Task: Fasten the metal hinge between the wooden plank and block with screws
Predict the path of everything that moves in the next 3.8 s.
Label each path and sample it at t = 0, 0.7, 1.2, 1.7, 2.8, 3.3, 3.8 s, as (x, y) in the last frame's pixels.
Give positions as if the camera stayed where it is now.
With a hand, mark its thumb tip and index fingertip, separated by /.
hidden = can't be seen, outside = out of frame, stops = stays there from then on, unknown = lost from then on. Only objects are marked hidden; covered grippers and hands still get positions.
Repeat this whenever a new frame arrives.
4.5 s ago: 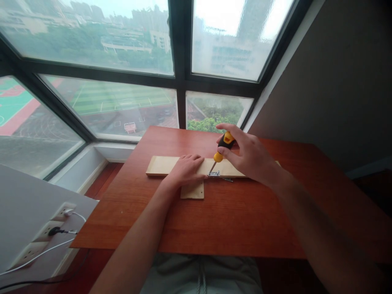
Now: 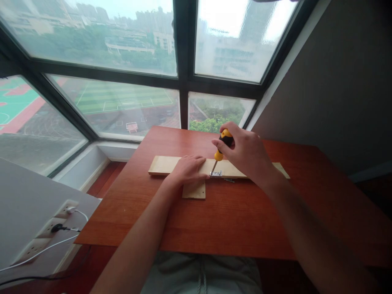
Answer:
right hand: (215, 142)/(221, 134) (213, 142)/(220, 139) (218, 141)/(216, 132) (219, 137)/(215, 126) (214, 141)/(217, 129) (212, 150)/(214, 131) (220, 147)/(217, 138)

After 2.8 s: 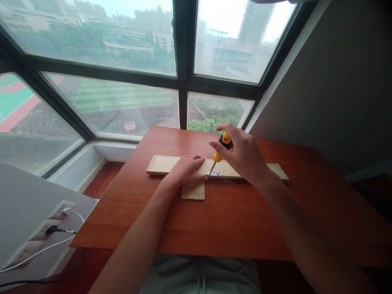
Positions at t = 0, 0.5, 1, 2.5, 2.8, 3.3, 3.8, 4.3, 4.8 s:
right hand: (214, 142)/(216, 130) (211, 151)/(213, 131) (220, 148)/(217, 138) (215, 142)/(218, 137) (218, 146)/(217, 132) (217, 143)/(213, 134) (220, 141)/(213, 128) (216, 144)/(213, 133) (215, 140)/(219, 128)

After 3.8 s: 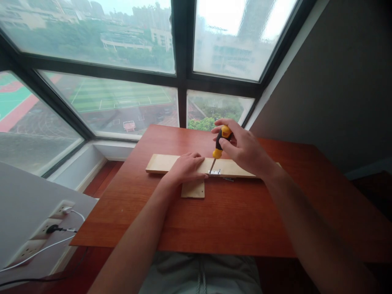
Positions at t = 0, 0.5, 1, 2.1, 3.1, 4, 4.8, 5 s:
right hand: (220, 139)/(213, 126) (215, 142)/(213, 131) (215, 138)/(219, 127) (215, 140)/(222, 128) (223, 142)/(219, 123) (221, 140)/(216, 124) (218, 147)/(224, 136) (223, 147)/(222, 138)

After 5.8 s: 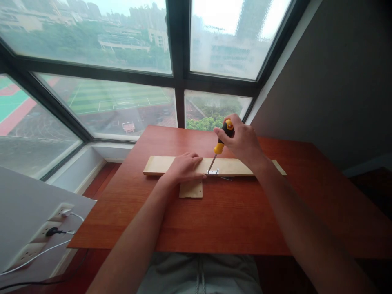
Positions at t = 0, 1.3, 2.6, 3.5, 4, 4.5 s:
yellow and black screwdriver: (220, 144) (224, 146) (237, 153) (220, 148) stops
right hand: (216, 130)/(223, 126) (221, 131)/(231, 129) (246, 140)/(248, 141) (214, 139)/(220, 133) (219, 141)/(215, 129) (220, 137)/(220, 134)

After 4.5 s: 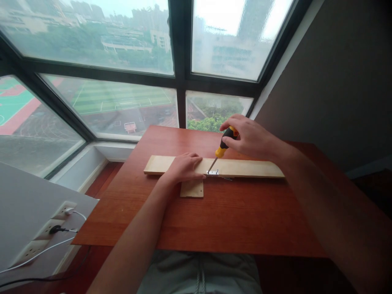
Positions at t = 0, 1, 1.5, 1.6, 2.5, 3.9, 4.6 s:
yellow and black screwdriver: (222, 148) (221, 148) (222, 149) (222, 147) (237, 144) (229, 147) (231, 146)
right hand: (221, 138)/(220, 134) (215, 139)/(216, 129) (223, 143)/(220, 131) (225, 139)/(222, 128) (237, 136)/(237, 127) (229, 139)/(222, 129) (225, 137)/(234, 125)

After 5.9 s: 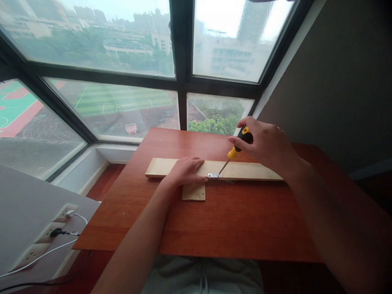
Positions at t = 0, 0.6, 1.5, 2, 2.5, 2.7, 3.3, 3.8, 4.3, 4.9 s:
right hand: (231, 139)/(239, 129) (237, 143)/(233, 129) (232, 145)/(225, 128) (233, 142)/(226, 124) (232, 142)/(230, 121) (231, 138)/(231, 122) (231, 142)/(227, 125) (229, 142)/(232, 128) (227, 144)/(232, 129) (228, 143)/(229, 130)

